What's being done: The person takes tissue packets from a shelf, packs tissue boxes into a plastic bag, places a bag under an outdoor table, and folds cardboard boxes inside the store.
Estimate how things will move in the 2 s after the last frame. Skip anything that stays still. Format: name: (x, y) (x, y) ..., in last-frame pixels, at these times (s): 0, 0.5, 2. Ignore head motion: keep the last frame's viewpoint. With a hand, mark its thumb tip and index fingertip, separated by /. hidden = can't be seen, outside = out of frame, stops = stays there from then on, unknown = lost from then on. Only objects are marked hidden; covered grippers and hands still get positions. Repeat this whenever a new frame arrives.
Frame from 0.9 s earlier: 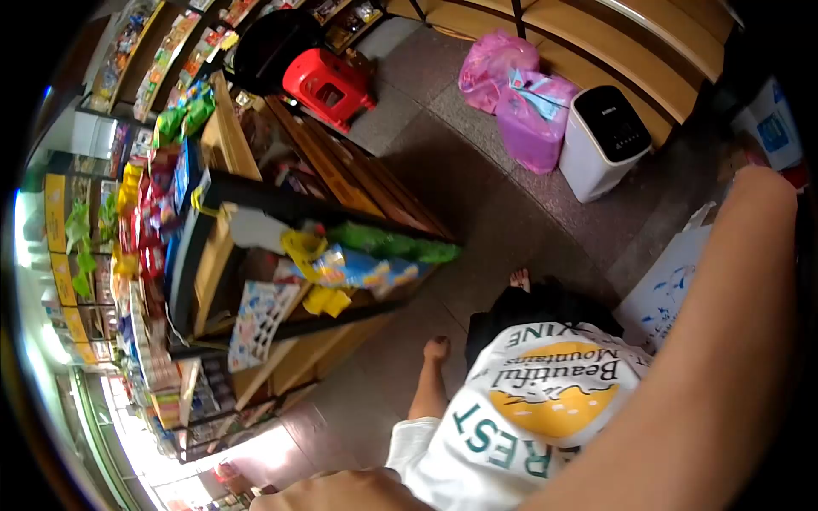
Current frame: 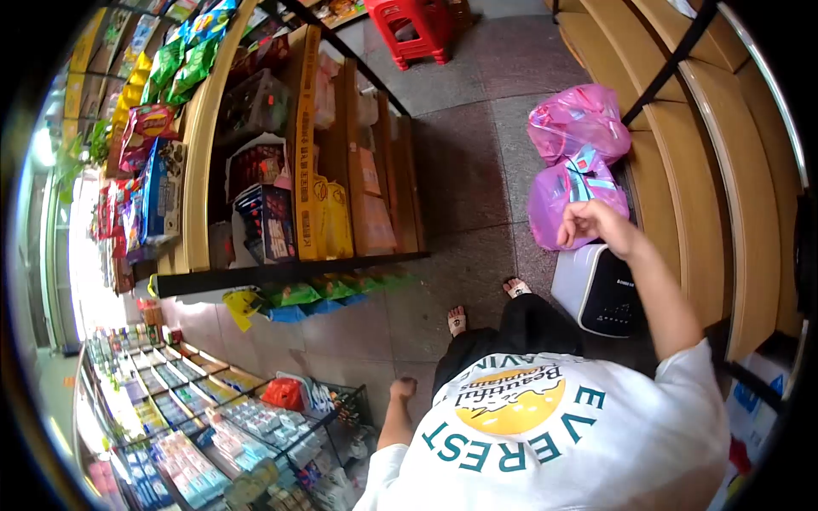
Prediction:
left hand: (413, 377)/(413, 381) (427, 406)/(421, 407) (424, 284)/(422, 288)
right hand: (576, 210)/(570, 235) (582, 326)/(582, 324) (525, 247)/(530, 251)

